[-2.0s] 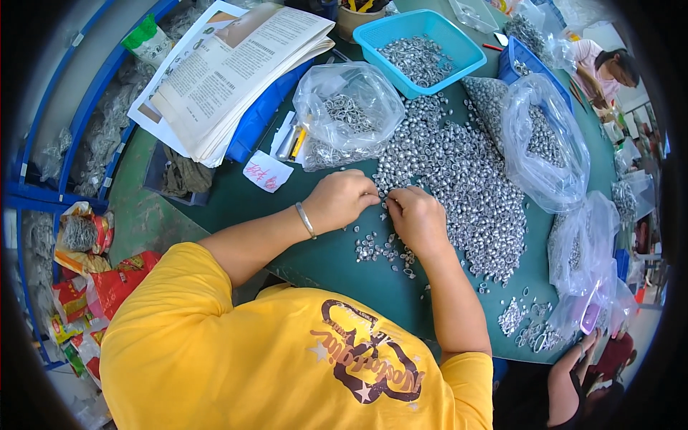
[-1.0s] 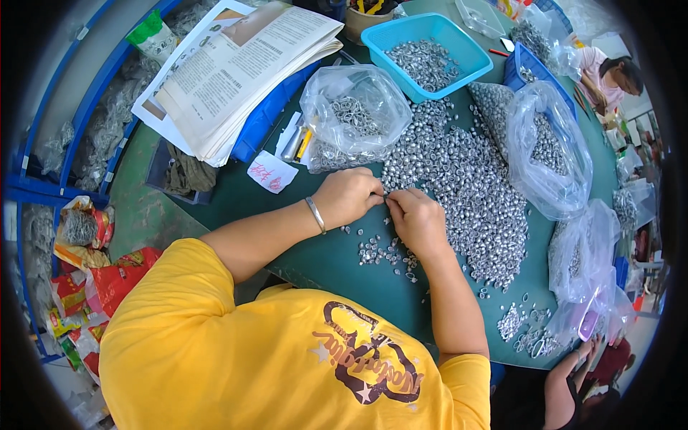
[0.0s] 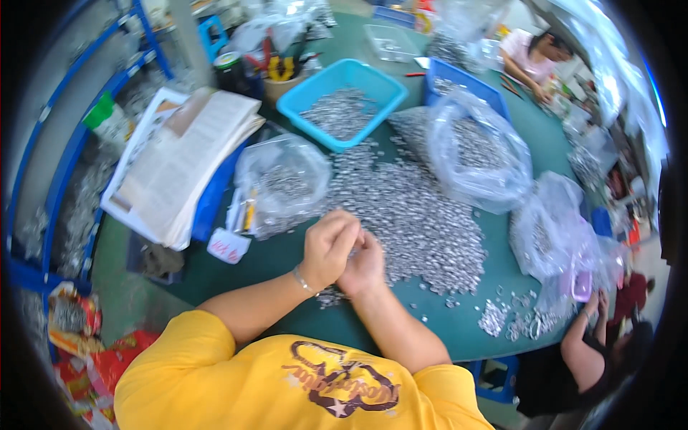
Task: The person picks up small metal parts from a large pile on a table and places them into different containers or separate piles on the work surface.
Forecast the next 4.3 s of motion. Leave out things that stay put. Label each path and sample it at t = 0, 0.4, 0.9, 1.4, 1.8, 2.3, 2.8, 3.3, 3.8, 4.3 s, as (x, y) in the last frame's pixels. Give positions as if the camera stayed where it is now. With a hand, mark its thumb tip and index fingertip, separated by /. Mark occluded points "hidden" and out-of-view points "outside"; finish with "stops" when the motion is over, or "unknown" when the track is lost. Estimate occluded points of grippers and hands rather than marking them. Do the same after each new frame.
handful of small silver metal parts: (354, 252) (403, 252) hidden hidden hidden hidden hidden hidden hidden hidden
left hand: (353, 226)/(354, 240) (363, 253)/(371, 224) (302, 240)/(305, 220) (330, 277)/(332, 272) (329, 284)/(328, 280) (345, 278)/(343, 274) (343, 287)/(344, 282) (340, 260)/(340, 260) (337, 257)/(339, 257) (347, 288)/(346, 284)
right hand: (359, 227)/(345, 224) (415, 225)/(406, 237) (539, 232)/(541, 229) (393, 298)/(393, 295) (372, 303)/(375, 300) (369, 301)/(375, 298) (368, 299)/(370, 294) (370, 294)/(371, 289) (363, 289)/(363, 286) (370, 286)/(369, 284)

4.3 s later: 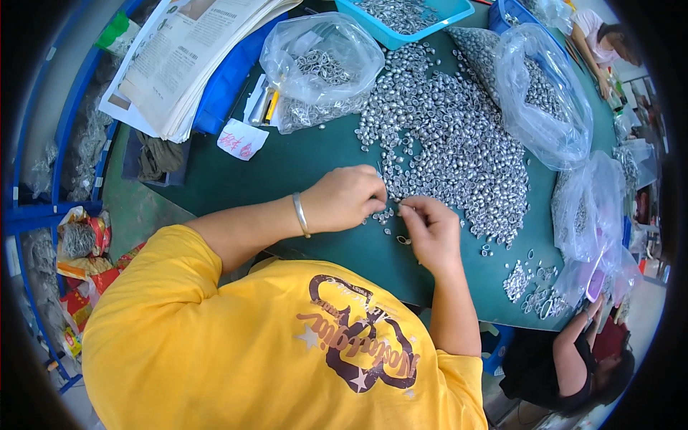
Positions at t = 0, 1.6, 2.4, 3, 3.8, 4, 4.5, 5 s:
handful of small silver metal parts: hidden hidden hidden hidden hidden (453, 222) (479, 237) (470, 243)
left hand: (380, 206)/(380, 201) (377, 198)/(380, 191) (373, 214)/(374, 204) (388, 203)/(387, 200) (367, 161)/(374, 163) (378, 180)/(379, 177) (411, 207)/(410, 204) (386, 187)/(385, 184)
right hand: (407, 209)/(406, 207) (429, 224)/(425, 223) (426, 218)/(427, 216) (420, 222)/(422, 220) (447, 212)/(443, 208) (431, 211)/(430, 210) (482, 223)/(477, 219) (474, 227)/(472, 227)

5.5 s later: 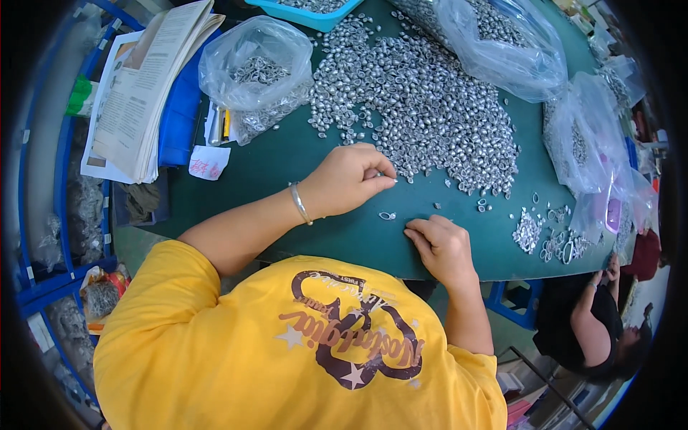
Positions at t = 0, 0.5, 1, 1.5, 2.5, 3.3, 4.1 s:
left hand: (387, 178)/(389, 178) (364, 176)/(365, 168) (360, 174)/(359, 168) (358, 166)/(356, 162) (361, 188)/(354, 178) (354, 166)/(351, 165) (359, 172)/(358, 165)
right hand: (411, 233)/(415, 227) (387, 183)/(390, 176) (382, 187)/(386, 179) (381, 187)/(385, 180) (396, 175)/(396, 173) (382, 182)/(385, 175) (387, 170)/(388, 163)

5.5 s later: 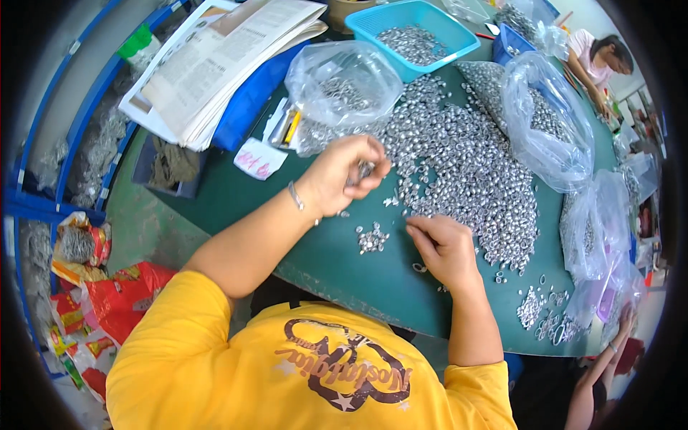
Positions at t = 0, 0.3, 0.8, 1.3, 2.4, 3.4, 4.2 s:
handful of small silver metal parts: (362, 172) (352, 174) (333, 178) (319, 185) hidden (313, 163) hidden
left hand: (377, 152)/(380, 157) (386, 212)/(389, 202) (356, 161)/(357, 162) (339, 164)/(337, 167) (364, 220)/(362, 207) (312, 132)/(318, 148) (321, 136)/(331, 149)
right hand: (413, 230)/(414, 222) (405, 213)/(408, 205) (412, 225)/(413, 226) (406, 226)/(402, 227) (376, 226)/(376, 220) (359, 195)/(354, 178) (363, 172)/(365, 150)

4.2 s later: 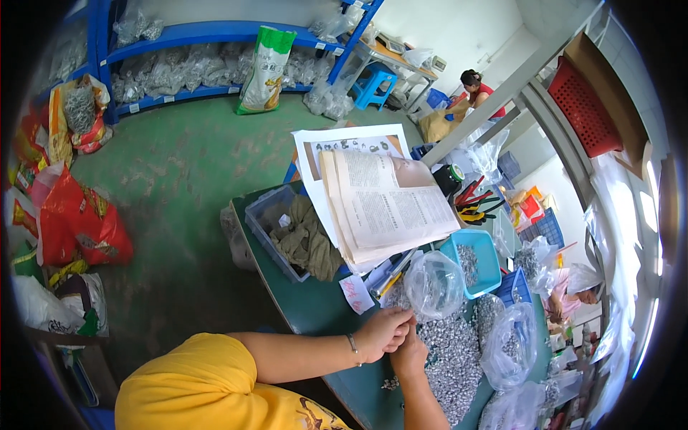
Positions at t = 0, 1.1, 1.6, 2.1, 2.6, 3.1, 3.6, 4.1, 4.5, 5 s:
handful of small silver metal parts: hidden (388, 327) (385, 329) (393, 337) hidden hidden hidden (387, 358) (383, 333) (376, 339)
left hand: (409, 310)/(411, 322) (398, 316)/(405, 315) (398, 317)/(406, 317) (409, 349)/(409, 348) (394, 376)/(394, 372) (388, 375)/(392, 373) (386, 380)/(390, 377) (395, 373)/(393, 370) (390, 351)/(394, 347) (382, 351)/(383, 349)
right hand: (395, 334)/(405, 322) (387, 355)/(397, 357) (422, 369)/(422, 366) (421, 369)/(416, 371) (395, 382)/(396, 376) (396, 382)/(398, 378) (399, 381)/(402, 377) (390, 387)/(393, 382) (384, 387)/(387, 386) (397, 381)/(395, 380)

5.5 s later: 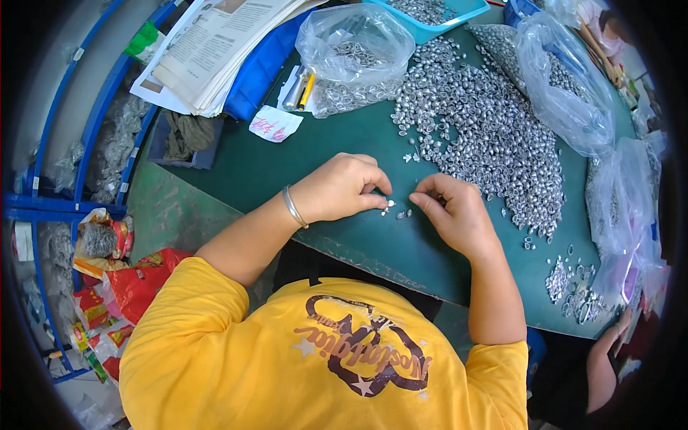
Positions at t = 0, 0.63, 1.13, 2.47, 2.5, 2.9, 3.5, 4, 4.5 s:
left hand: (383, 205)/(385, 192) (389, 216)/(392, 209) (378, 160)/(383, 167) (406, 136)/(403, 134) (406, 142)/(404, 139) (408, 139)/(404, 135) (404, 130)/(401, 127) (405, 115)/(401, 111) (401, 104)/(406, 109)
right hand: (417, 201)/(421, 195) (413, 206)/(416, 206) (408, 219)/(410, 213) (428, 154)/(431, 150) (428, 154)/(430, 150) (423, 141)/(425, 137) (423, 134)/(425, 136) (418, 131)/(417, 122) (427, 113)/(425, 120)

